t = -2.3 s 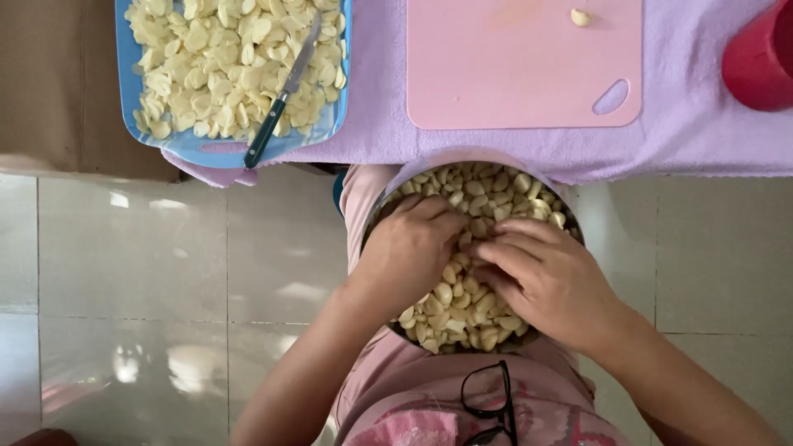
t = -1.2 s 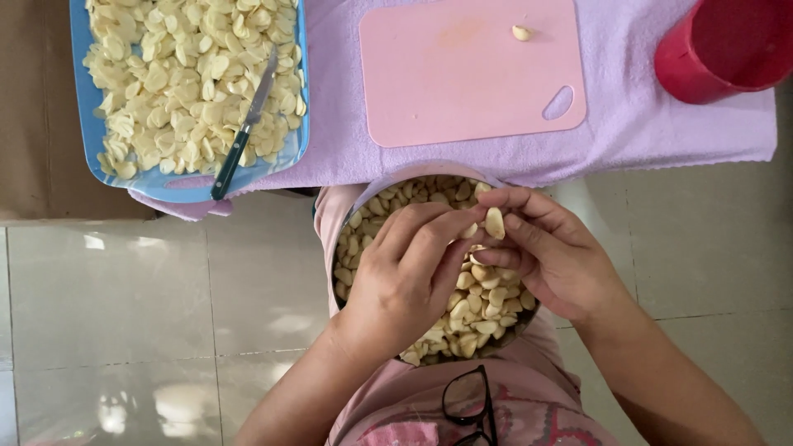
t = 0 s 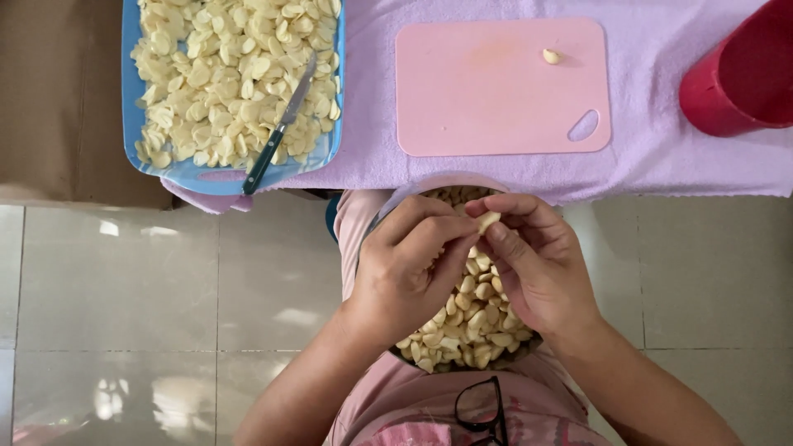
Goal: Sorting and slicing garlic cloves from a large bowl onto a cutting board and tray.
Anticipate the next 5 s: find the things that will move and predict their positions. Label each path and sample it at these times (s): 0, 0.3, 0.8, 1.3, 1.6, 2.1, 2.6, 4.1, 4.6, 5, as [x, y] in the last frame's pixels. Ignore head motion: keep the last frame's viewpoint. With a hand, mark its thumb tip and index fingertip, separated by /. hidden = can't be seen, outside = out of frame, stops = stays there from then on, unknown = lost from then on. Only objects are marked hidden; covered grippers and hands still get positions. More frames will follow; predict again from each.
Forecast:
green-handled paring knife: [281, 126] [283, 123] [275, 111] [436, 178] [448, 217] [446, 217] [445, 214] [424, 218] [445, 210] [449, 220]
garlic clove: [488, 222] [484, 209] [484, 196] [476, 192] [476, 203] [464, 221] [464, 220] [578, 51] [573, 60] [573, 60]
left hand: [470, 230]/[473, 224] [289, 131]/[276, 107] [267, 130]/[268, 113] [412, 207]/[422, 158] [439, 235]/[440, 220] [457, 235]/[447, 172] [456, 233]/[446, 169] [414, 241]/[410, 193] [430, 241]/[429, 192] [428, 242]/[435, 202]
right hand: [495, 229]/[490, 207] [492, 224]/[494, 197] [490, 207]/[492, 178] [483, 202]/[482, 174] [480, 208]/[482, 187] [469, 223]/[471, 201] [468, 223]/[467, 200] [590, 36]/[574, 36] [581, 57]/[585, 34] [542, 68]/[544, 45]

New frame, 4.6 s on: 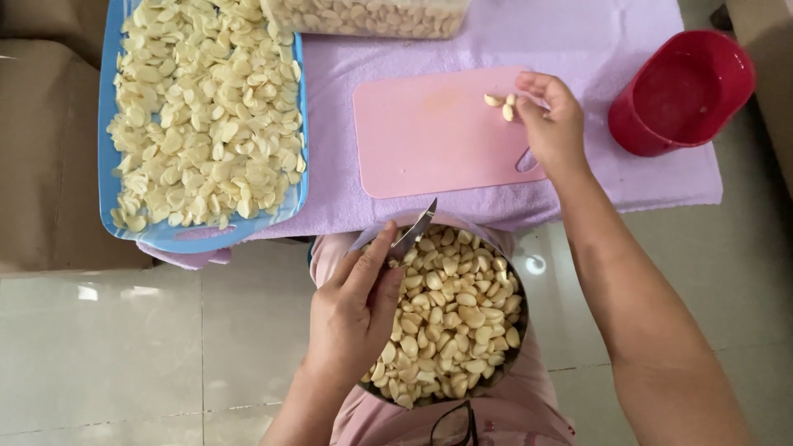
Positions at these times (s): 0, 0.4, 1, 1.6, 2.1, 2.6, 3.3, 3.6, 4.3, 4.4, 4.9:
green-handled paring knife: [401, 245] [405, 254] [406, 258] [439, 222] [443, 235] [334, 244] [373, 244] [404, 251] [428, 263] stops
garlic clove: [492, 100] [492, 100] [492, 100] [492, 100] [492, 100] [492, 100] [469, 133] [458, 164] [429, 279] stops
left hand: [395, 274]/[389, 229] [392, 276]/[395, 238] [397, 281]/[398, 240] [406, 246]/[429, 202] [433, 249]/[439, 198] [340, 257]/[319, 214] [367, 270]/[369, 248] [391, 273]/[394, 273] [435, 286]/[416, 277] [435, 285]/[414, 278] [439, 288]/[414, 285]
right hand: [519, 98]/[520, 79] [487, 110]/[485, 90] [480, 112]/[478, 102] [454, 250]/[430, 236] [452, 248]/[439, 240] [699, 87]/[675, 74] [472, 132]/[470, 131] [467, 167]/[463, 158] [449, 279]/[445, 258] stops

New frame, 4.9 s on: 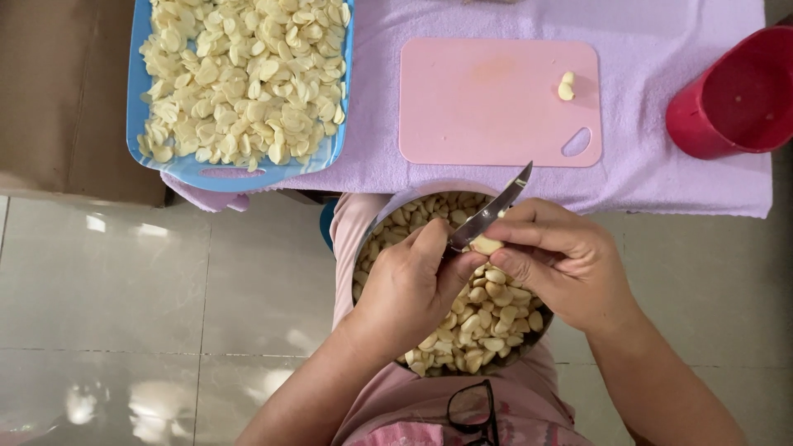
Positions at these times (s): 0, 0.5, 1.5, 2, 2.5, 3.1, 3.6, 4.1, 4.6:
green-handled paring knife: [466, 233] [472, 239] [479, 249] [481, 251] [483, 256] [500, 289] [468, 234] [513, 215] [434, 200]
garlic clove: [486, 244] [491, 246] [496, 262] [495, 262] [487, 255] [510, 178] [565, 62] stops
left hand: [476, 257]/[447, 252] [476, 258]/[453, 262] [495, 273]/[462, 266] [492, 273]/[467, 269] [491, 273]/[459, 279] [502, 296]/[462, 300] [469, 253]/[443, 253] [500, 228]/[507, 211] [448, 213]/[440, 203]
right hand: [489, 254]/[483, 226] [485, 253]/[485, 230] [509, 274]/[507, 256] [505, 269]/[502, 253] [498, 278]/[491, 250] [524, 193]/[515, 162] [525, 123]/[523, 96] [511, 235]/[492, 207] outside

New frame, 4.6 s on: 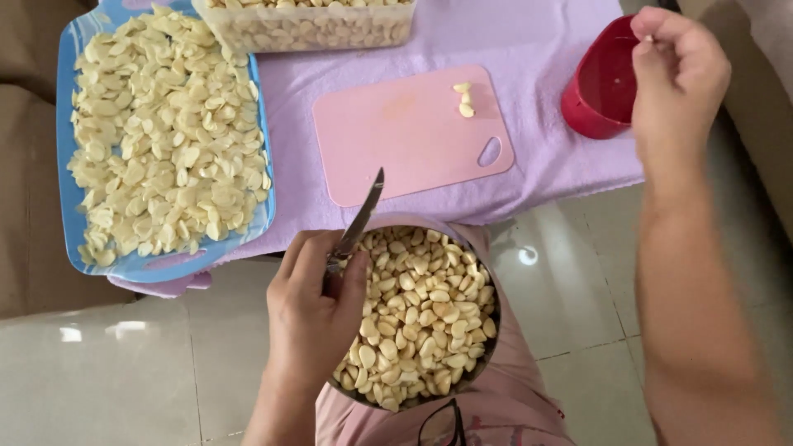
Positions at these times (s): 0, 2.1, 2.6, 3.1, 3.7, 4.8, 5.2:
green-handled paring knife: [343, 248] [305, 278] [284, 220] [340, 157] [319, 175] stops
left hand: [359, 256]/[350, 249] [296, 289]/[288, 278] [273, 259]/[272, 230] [306, 197]/[322, 153] [307, 219]/[308, 196] [416, 348]/[444, 329] [412, 323]/[461, 311]

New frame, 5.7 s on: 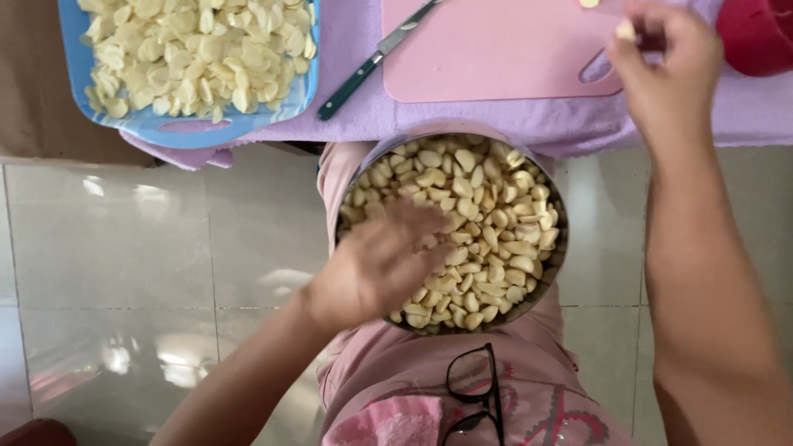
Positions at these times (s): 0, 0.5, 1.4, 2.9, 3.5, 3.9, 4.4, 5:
garlic clove: [626, 31] hidden hidden hidden outside stops
garlic clove: hidden hidden hidden [630, 206] [585, 232] [579, 227] [570, 220] [563, 229]
garlic clove: hidden hidden hidden hidden [546, 222] [542, 214] [546, 206] [526, 215]
left hand: [438, 253]/[457, 246] [429, 295]/[486, 293] [494, 216]/[494, 212] [527, 237]/[541, 237] [523, 217]/[536, 209] [516, 209]/[524, 201] [516, 211]/[526, 206] [495, 206]/[504, 204]
right hand: [616, 44]/[622, 26] [603, 7]/[607, 8] [521, 278]/[522, 261] [634, 207]/[621, 189] [540, 239]/[545, 213] [534, 221]/[539, 200] [541, 210]/[530, 195] [522, 221]/[523, 201]

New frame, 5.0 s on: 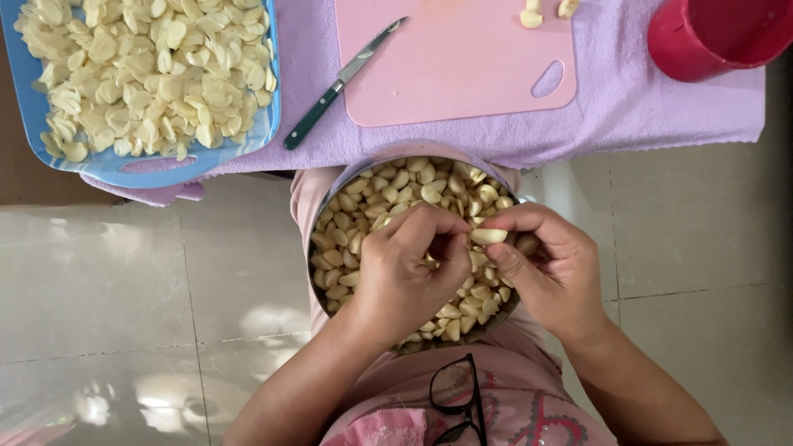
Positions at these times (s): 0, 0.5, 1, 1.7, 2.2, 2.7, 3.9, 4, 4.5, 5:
metal bowl of garlic cloves: [416, 250] [416, 250] [416, 250] [416, 250] [416, 250] [424, 252] [430, 274] [432, 263] [434, 277] [421, 289]
garlic clove: [527, 244] hidden hidden [563, 27] stops
garlic clove: [488, 235] [523, 189] [534, 111] [549, 5] stops
left hand: [458, 229]/[466, 227] [434, 229]/[449, 233] [368, 247]/[378, 249] [396, 255]/[416, 215] [444, 322]/[458, 311] [372, 171]/[418, 124] [345, 234]/[333, 180] [347, 238]/[337, 182] [333, 266]/[328, 203] [288, 307]/[284, 222]
right hand: [486, 241]/[486, 220] [528, 197]/[518, 177] unknown

